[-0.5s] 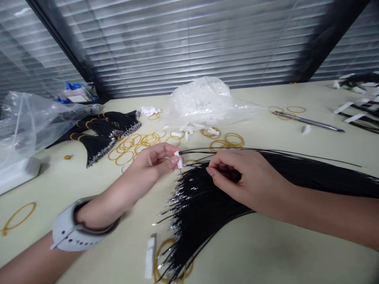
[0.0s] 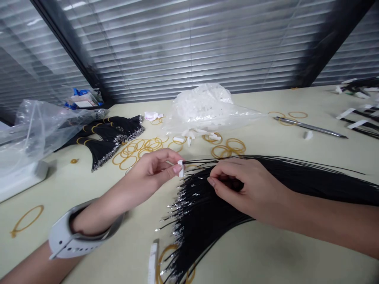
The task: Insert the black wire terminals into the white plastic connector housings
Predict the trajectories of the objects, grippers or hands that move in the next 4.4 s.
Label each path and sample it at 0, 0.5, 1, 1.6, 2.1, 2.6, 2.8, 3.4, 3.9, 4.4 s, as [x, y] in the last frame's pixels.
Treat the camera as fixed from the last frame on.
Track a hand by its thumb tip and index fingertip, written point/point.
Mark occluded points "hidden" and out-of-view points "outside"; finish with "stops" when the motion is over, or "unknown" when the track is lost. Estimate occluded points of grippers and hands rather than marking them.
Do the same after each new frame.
white plastic connector housing: [181, 168] [184, 172] [183, 171] [184, 170] [183, 170] [183, 172] [184, 173] [191, 180] stops
black wire with metal terminal: [205, 179] [207, 173] [209, 174] [211, 180] [210, 179] [209, 183] [205, 181] [201, 187] stops
left hand: [186, 167]/[185, 164] [188, 172]/[187, 168] [187, 170]/[186, 166] [187, 169]/[186, 166] [186, 169]/[186, 167] [187, 172]/[187, 167] [188, 173]/[188, 168] [197, 179]/[194, 175] stops
right hand: [215, 180]/[216, 186] [218, 176]/[220, 182] [219, 179]/[222, 185] [223, 186]/[227, 193] [221, 184]/[224, 189] [220, 186]/[221, 191] [217, 185]/[218, 189] [213, 188]/[212, 190] [211, 188]/[211, 190] [211, 189]/[213, 193]

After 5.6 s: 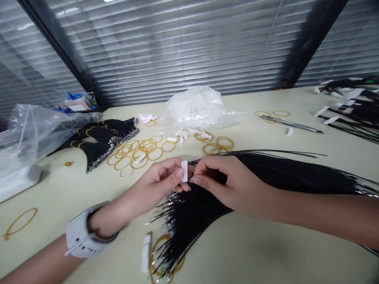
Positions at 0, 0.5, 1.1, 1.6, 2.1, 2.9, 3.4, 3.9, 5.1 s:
white plastic connector housing: [185, 171] [184, 178] [182, 174] [183, 177] [184, 178] [181, 171] [184, 166] [173, 160] [174, 165]
black wire with metal terminal: [190, 180] [190, 185] [191, 180] [189, 185] [190, 184] [188, 176] [191, 171] hidden hidden
left hand: [187, 171]/[189, 177] [187, 175]/[189, 183] [183, 171]/[186, 173] [187, 175]/[187, 178] [185, 174]/[188, 183] [182, 168]/[184, 179] [178, 178]/[180, 145] [180, 163]/[179, 157] [178, 165]/[179, 161]
right hand: [196, 180]/[199, 187] [198, 187]/[198, 194] [197, 182]/[200, 190] [193, 188]/[191, 197] [194, 187]/[193, 195] [191, 178]/[193, 187] [194, 172]/[203, 181] [211, 181]/[197, 180] [200, 162]/[204, 169]

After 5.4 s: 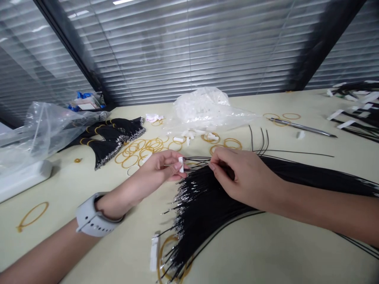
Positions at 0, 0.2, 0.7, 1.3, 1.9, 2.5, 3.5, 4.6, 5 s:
white plastic connector housing: [181, 165] [181, 165] [181, 165] [186, 167] [197, 179] [188, 166] [193, 172] [194, 169] [184, 162]
left hand: [187, 163]/[186, 162] [187, 163]/[186, 162] [186, 165]/[185, 163] [192, 169]/[192, 167] [194, 184]/[203, 180] [193, 166]/[194, 165] [198, 172]/[199, 168] [198, 170]/[199, 166] [189, 162]/[187, 160]
right hand: [217, 166]/[218, 169] [217, 168]/[219, 172] [216, 166]/[219, 173] [211, 169]/[213, 172] [210, 180]/[209, 184] [210, 170]/[205, 164] [218, 170]/[210, 170] [213, 181]/[208, 179] [214, 191]/[209, 192]

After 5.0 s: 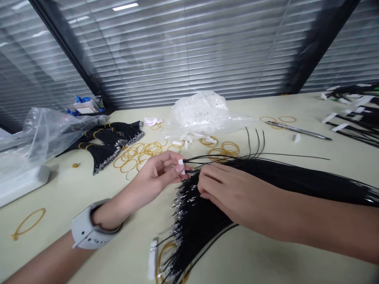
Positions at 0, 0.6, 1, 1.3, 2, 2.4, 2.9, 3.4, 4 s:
white plastic connector housing: [182, 167] [188, 175] [188, 177] [192, 182] [185, 174] [182, 173] [178, 169] stops
black wire with metal terminal: hidden hidden hidden hidden hidden [204, 181] [201, 171] stops
left hand: [186, 167]/[185, 164] [193, 176]/[192, 172] [194, 178]/[195, 175] [198, 183]/[201, 184] [191, 172]/[190, 170] [188, 172]/[187, 171] [182, 168]/[180, 166] [183, 170]/[182, 169] [184, 170]/[183, 169]
right hand: [212, 195]/[207, 197] [212, 171]/[207, 172] [212, 173]/[206, 175] [211, 176]/[207, 180] [224, 208]/[213, 214] [213, 182]/[205, 187] [210, 171]/[209, 177] [209, 173]/[211, 179] [208, 174]/[211, 180]

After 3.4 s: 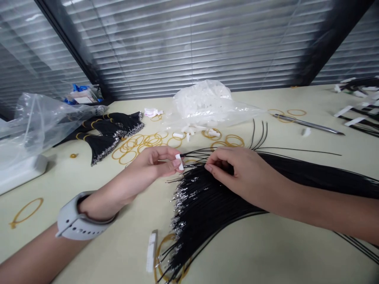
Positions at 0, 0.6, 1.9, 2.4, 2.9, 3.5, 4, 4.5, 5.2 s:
white plastic connector housing: [179, 163] [180, 163] [179, 163] [183, 167] [184, 169] stops
black wire with metal terminal: [201, 166] [202, 165] [202, 169] [201, 172] [200, 172] [199, 174] stops
left hand: [184, 162]/[183, 161] [186, 162]/[184, 162] [186, 163]/[184, 162] [188, 169]/[187, 166] [190, 171]/[188, 167] [194, 171]/[191, 166] stops
right hand: [211, 166]/[213, 172] [211, 167]/[213, 174] [212, 171]/[213, 178] [211, 173]/[211, 179] [210, 172]/[208, 178] [209, 174]/[208, 179] [209, 176]/[209, 181] [207, 176]/[206, 182] [205, 175]/[205, 181]

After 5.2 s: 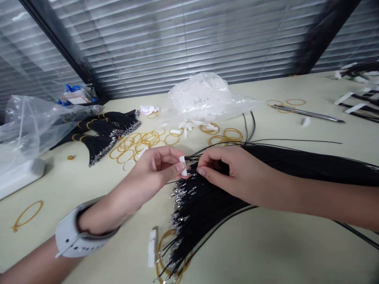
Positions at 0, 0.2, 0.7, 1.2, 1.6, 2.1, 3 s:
left hand: [192, 167]/[189, 162] [192, 167]/[189, 163] [195, 166]/[190, 163] [194, 168]/[191, 162] [197, 170]/[193, 167] [193, 170]/[194, 170] [188, 161]/[191, 163]
right hand: [203, 171]/[203, 177] [202, 174]/[204, 179] [200, 170]/[204, 177] [202, 172]/[207, 178] [201, 175]/[204, 179] [203, 172]/[205, 181] [199, 170]/[205, 167]

